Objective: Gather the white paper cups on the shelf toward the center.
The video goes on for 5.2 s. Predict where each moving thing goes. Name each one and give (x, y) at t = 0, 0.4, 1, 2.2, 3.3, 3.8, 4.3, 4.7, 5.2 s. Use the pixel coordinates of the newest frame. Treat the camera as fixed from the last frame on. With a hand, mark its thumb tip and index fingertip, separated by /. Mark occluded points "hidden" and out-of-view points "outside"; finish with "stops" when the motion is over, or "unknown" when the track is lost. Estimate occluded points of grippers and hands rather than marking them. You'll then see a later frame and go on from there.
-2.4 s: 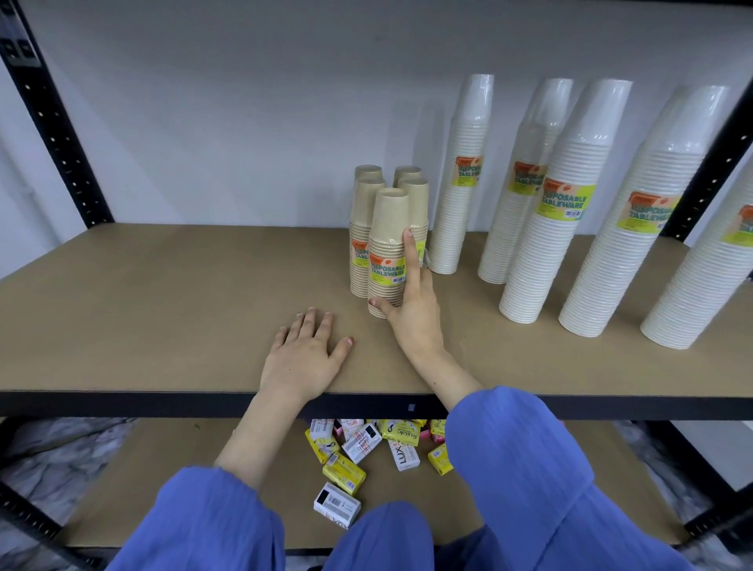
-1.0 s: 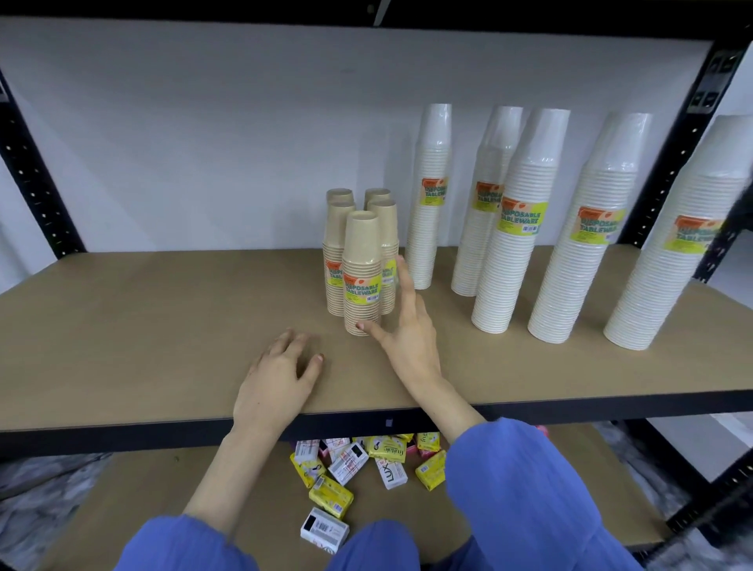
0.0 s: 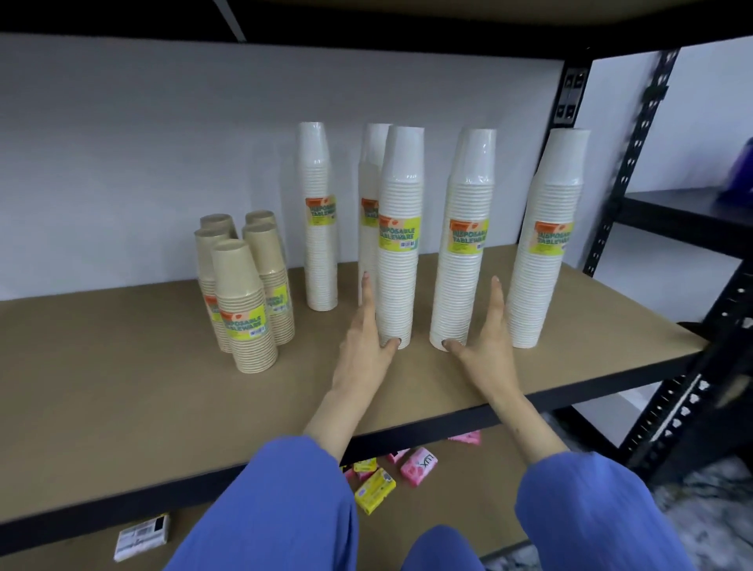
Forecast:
tall white paper cup stack: (318, 218) (318, 218) (318, 218) (318, 214) (341, 215) (339, 215) (337, 213) (338, 213) (327, 204)
tall white paper cup stack: (399, 238) (414, 231) (438, 221) stops
tall white paper cup stack: (465, 240) (463, 232) (476, 225) stops
left hand: (397, 338)/(364, 268) (414, 324)/(388, 261) (434, 307)/(412, 247) (335, 300)/(303, 248) (348, 301)/(319, 247) (347, 302)/(317, 250) (345, 303)/(316, 251) (351, 305)/(317, 252) (404, 272)/(376, 219)
right hand: (446, 340)/(494, 277) (439, 322)/(477, 261) (451, 313)/(490, 255) (366, 313)/(388, 249) (367, 296)/(394, 242) (364, 298)/(392, 241) (363, 302)/(392, 243) (360, 306)/(392, 246) (452, 280)/(483, 241)

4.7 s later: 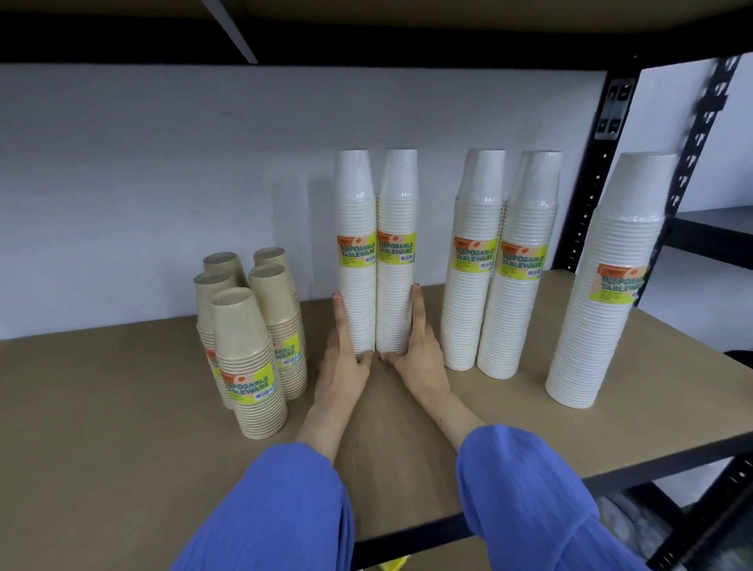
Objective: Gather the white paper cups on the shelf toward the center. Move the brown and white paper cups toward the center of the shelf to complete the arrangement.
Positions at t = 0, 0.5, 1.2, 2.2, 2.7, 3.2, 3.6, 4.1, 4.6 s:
tall white paper cup stack: (473, 260) (473, 260) (471, 264) (363, 273) stops
tall white paper cup stack: (520, 265) (520, 265) (519, 268) (417, 272) (409, 271) (409, 270) (410, 271) (426, 276) (426, 276)
left hand: (371, 350)/(333, 291) (434, 320)/(401, 259) (474, 331)/(455, 258) (378, 346)/(339, 280) (378, 343)/(344, 284) (380, 346)/(343, 292) (383, 353)/(342, 294) (465, 424)/(457, 387) (465, 425)/(460, 395)
right hand: (381, 351)/(417, 283) (491, 329)/(528, 283) (489, 339)/(538, 265) (407, 347)/(443, 267) (404, 346)/(433, 271) (396, 345)/(428, 285) (394, 348)/(432, 287) (558, 369)/(581, 326) (574, 349)/(641, 254)

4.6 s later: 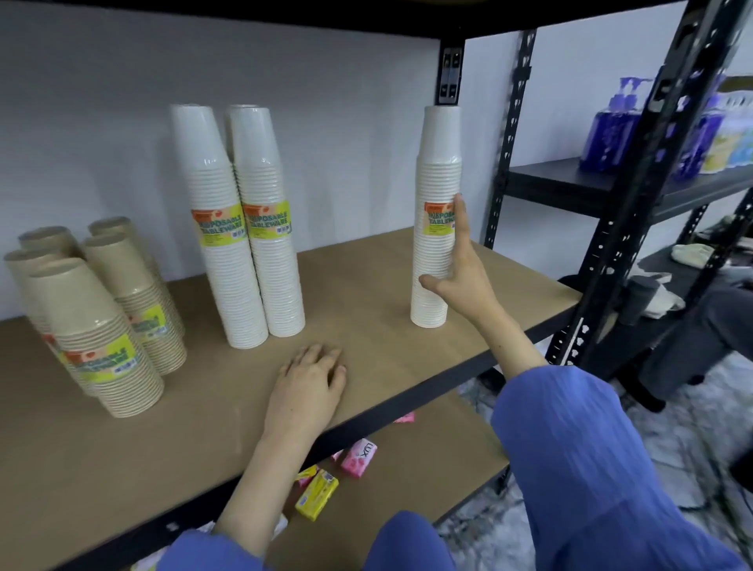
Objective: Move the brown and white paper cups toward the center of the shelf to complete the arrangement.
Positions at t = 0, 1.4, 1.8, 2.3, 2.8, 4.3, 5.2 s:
tall white paper cup stack: (437, 218) (248, 244) (249, 244) (249, 244) (258, 240) stops
left hand: (341, 359)/(338, 336) (257, 391)/(246, 358) (257, 390)/(246, 358) (257, 389)/(245, 358) (257, 390)/(246, 357) (257, 391)/(243, 357) (269, 356)/(223, 328)
right hand: (421, 278)/(454, 192) (245, 308)/(266, 219) (246, 312)/(270, 233) (259, 331)/(269, 256) (264, 337)/(275, 260) (263, 344)/(303, 262) (294, 352)/(295, 295)

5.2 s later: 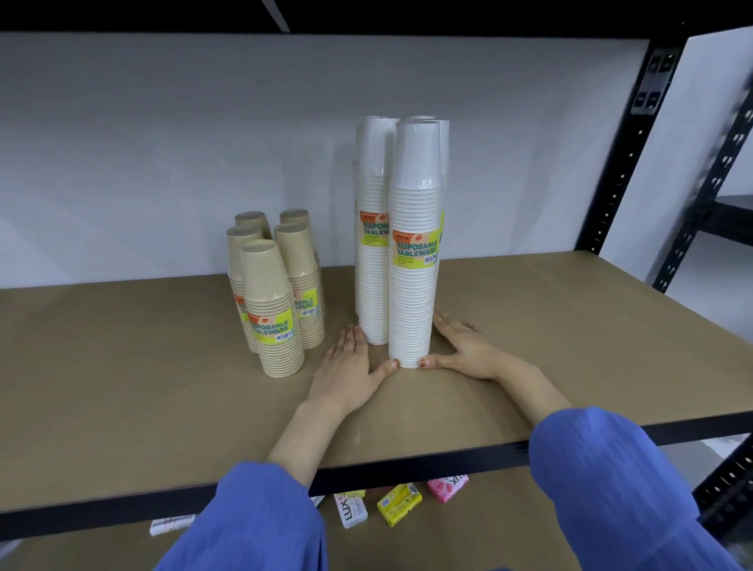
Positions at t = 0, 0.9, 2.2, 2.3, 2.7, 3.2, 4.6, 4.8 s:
left hand: (393, 358)/(357, 320) (392, 355)/(356, 321) (369, 390)/(344, 348) (365, 397)/(341, 353) (363, 400)/(341, 355) (362, 399)/(342, 354) (250, 398)/(232, 358) (250, 392)/(223, 353)
right hand: (415, 359)/(426, 303) (414, 359)/(423, 305) (424, 379)/(451, 327) (425, 381)/(453, 330) (419, 382)/(453, 334) (407, 380)/(452, 335) (356, 413)/(393, 397) (316, 400)/(347, 354)

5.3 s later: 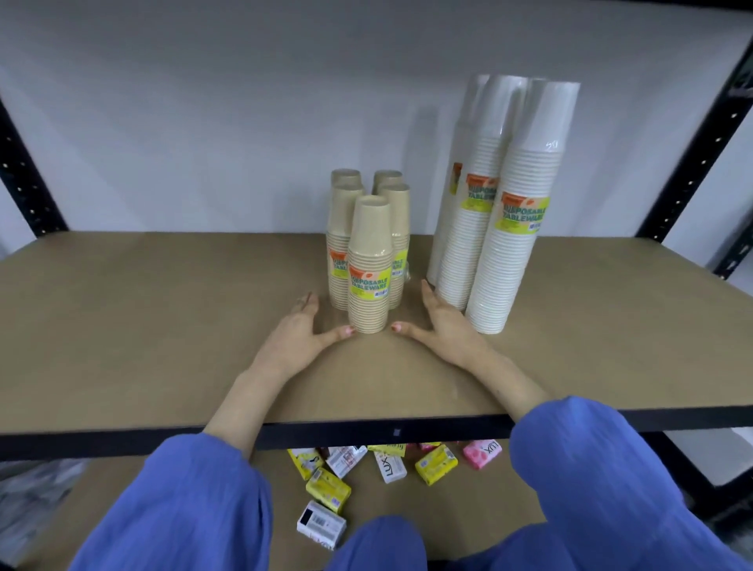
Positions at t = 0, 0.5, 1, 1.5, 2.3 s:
left hand: (352, 327)/(313, 288) (361, 324)/(323, 280) stops
right hand: (390, 326)/(423, 278) (389, 319)/(416, 274) (384, 321)/(401, 275) stops

